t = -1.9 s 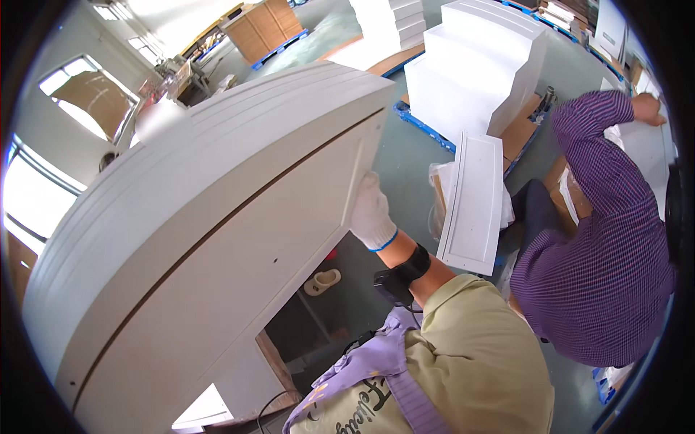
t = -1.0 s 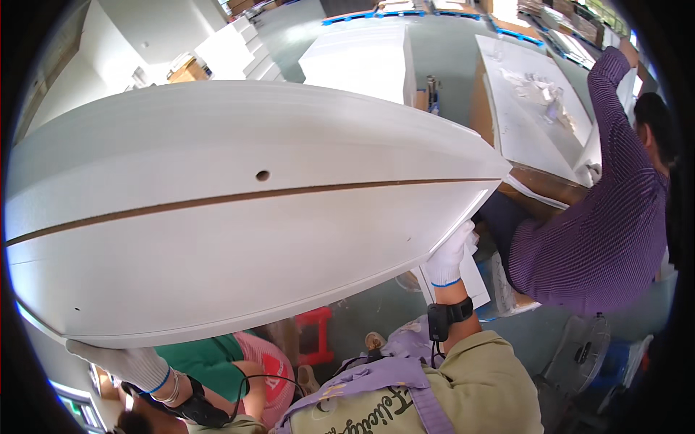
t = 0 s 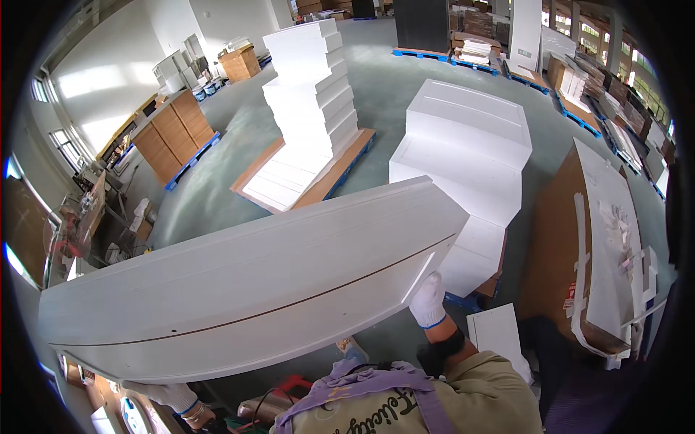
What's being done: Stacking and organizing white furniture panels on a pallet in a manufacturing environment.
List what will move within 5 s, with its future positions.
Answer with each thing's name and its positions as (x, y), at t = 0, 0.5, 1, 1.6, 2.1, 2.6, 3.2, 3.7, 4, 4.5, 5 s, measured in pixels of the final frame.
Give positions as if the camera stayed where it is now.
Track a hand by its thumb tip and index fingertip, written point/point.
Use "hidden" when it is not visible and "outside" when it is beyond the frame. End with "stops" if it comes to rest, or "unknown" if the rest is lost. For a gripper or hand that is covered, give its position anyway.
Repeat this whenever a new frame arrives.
stack of white panels: (255, 298) (198, 201) (214, 137) (251, 105) (278, 89) (288, 85) stops
right hand: (418, 273)/(411, 264) (286, 177)/(280, 181) (279, 121)/(278, 126) (320, 99)/(322, 107) (337, 85)/(338, 94) (340, 88)/(342, 99) (327, 91)/(330, 98) (319, 86)/(324, 92) (323, 84)/(324, 91) (321, 80)/(325, 89) (312, 82)/(319, 92)

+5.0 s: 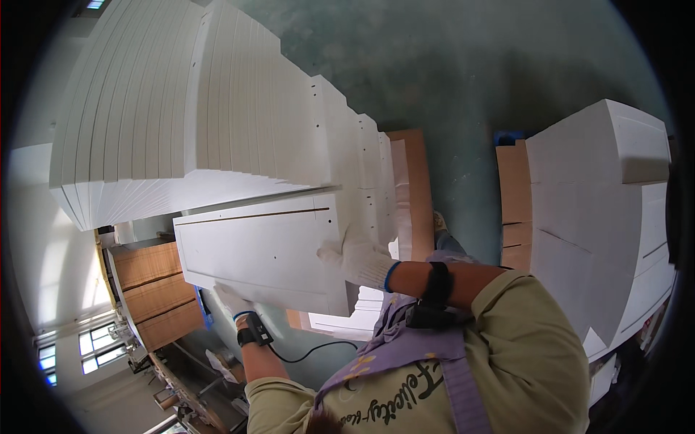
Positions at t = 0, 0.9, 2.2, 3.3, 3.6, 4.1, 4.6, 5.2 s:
stack of white panels: (258, 247) (259, 249) (255, 220) (251, 239) (251, 243) (261, 244) (278, 250) (280, 255)
left hand: (215, 284)/(222, 272) (216, 280)/(226, 267) (241, 261)/(236, 264) (304, 271)/(296, 271) (287, 279)/(280, 275) (278, 284)/(290, 274) (266, 295)/(282, 285) (264, 298)/(278, 287)
right hand: (321, 255)/(348, 240) (327, 253)/(354, 226) (364, 149)/(380, 150) (347, 176)/(362, 169) (345, 246)/(358, 203) (338, 268)/(345, 227) (358, 244)/(357, 219) (358, 222)/(355, 200)

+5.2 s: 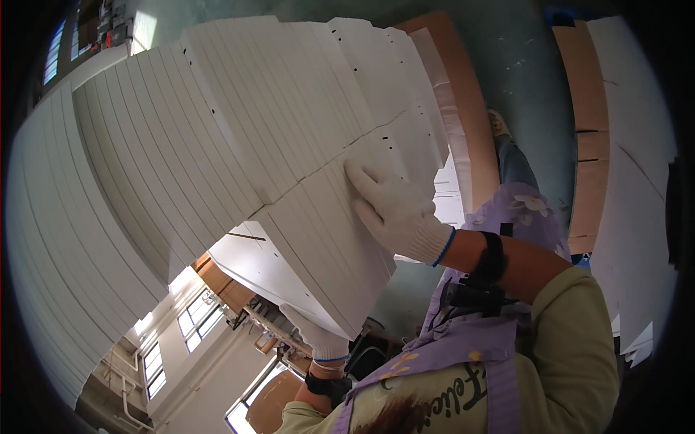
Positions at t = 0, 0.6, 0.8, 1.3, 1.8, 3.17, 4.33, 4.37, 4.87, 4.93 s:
stack of white panels: (277, 266) (278, 269) (280, 266) (278, 265) (279, 264) (272, 268) (263, 270) (263, 270) (264, 277) (264, 277)
left hand: (282, 306)/(300, 279) (283, 307)/(298, 282) (283, 305)/(299, 279) (285, 304)/(302, 278) (286, 303)/(303, 275) (287, 300)/(297, 287) (292, 303)/(306, 294) (292, 302)/(306, 293) (288, 304)/(302, 284) (287, 305)/(300, 284)
right hand: (364, 200)/(354, 163) (367, 212)/(346, 173) (367, 210)/(345, 171) (361, 219)/(332, 183) (354, 229)/(319, 198) (348, 264)/(325, 238) (302, 211)/(285, 201) (304, 210)/(287, 201) (334, 208)/(286, 204) (339, 207)/(287, 202)

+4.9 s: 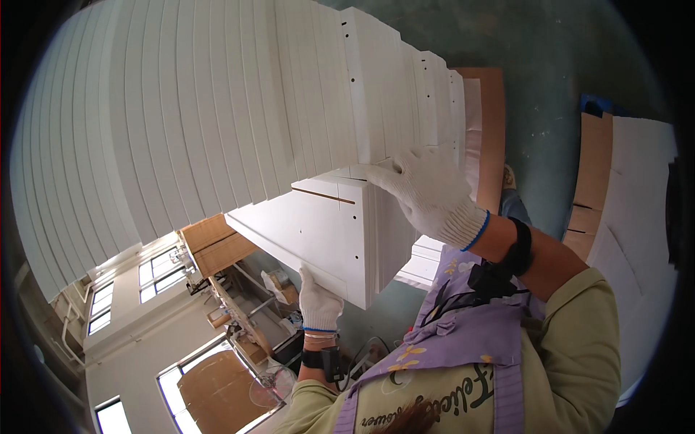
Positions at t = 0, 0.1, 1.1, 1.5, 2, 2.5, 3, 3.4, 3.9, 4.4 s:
stack of white panels: (302, 230) (302, 231) (301, 222) (298, 220) (286, 218) (265, 236) (245, 282) (254, 266) (255, 271) (268, 264)
left hand: (301, 267)/(317, 254) (300, 267)/(315, 254) (298, 259)/(314, 269) (265, 242)/(277, 237) (269, 234)/(274, 225) (269, 234)/(281, 217) (294, 229)/(309, 219) (279, 203)/(286, 193) (289, 203)/(287, 201) (397, 215)/(389, 210)
right hand: (402, 186)/(371, 169) (405, 187)/(370, 168) (380, 245)/(356, 233) (379, 239)/(359, 230) (387, 236)/(363, 227) (400, 224)/(368, 213) (429, 190)/(391, 183) (438, 179)/(398, 172) (432, 180)/(397, 168) (433, 182)/(391, 168)

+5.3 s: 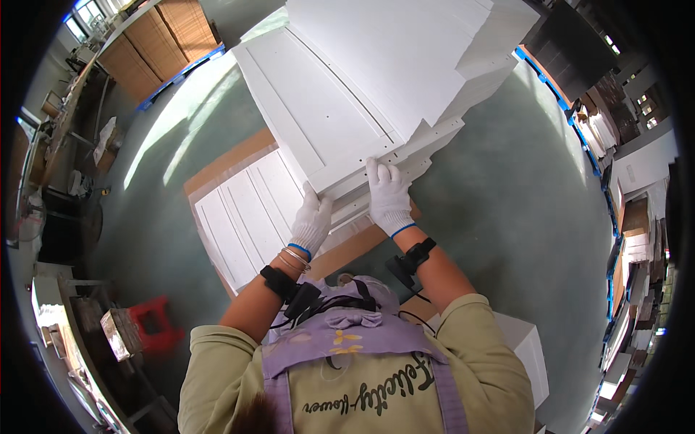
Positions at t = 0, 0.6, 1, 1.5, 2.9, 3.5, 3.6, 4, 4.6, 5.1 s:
stack of white panels: (309, 103) (261, 142) (261, 142) hidden hidden hidden hidden hidden hidden hidden
left hand: (330, 199)/(308, 184) (225, 297)/(226, 289) (201, 380)/(211, 375) (235, 433)/(243, 428) outside outside unknown
right hand: (378, 187)/(374, 158) (382, 186)/(378, 159) (282, 261)/(285, 254) (207, 260)/(212, 258) outside outside outside unknown

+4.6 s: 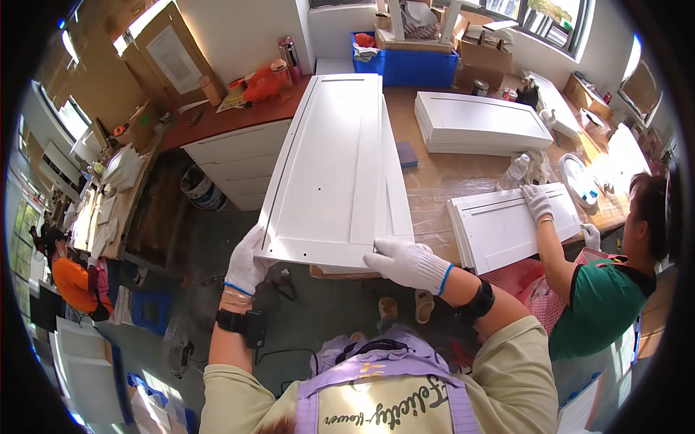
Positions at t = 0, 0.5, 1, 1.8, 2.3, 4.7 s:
stack of white panels: (331, 163) (327, 165) (304, 206) (313, 238) (313, 213) (338, 201)
left hand: (261, 227)/(275, 222) (271, 249)/(279, 242) (226, 307)/(240, 297) (206, 327)/(220, 317) (175, 299)/(179, 289) (199, 263)/(188, 259)
right hand: (371, 256)/(383, 252) (381, 145)/(388, 152) (355, 95)/(363, 92) (383, 136)/(399, 149) (417, 106)/(413, 124) (469, 169)/(449, 161)

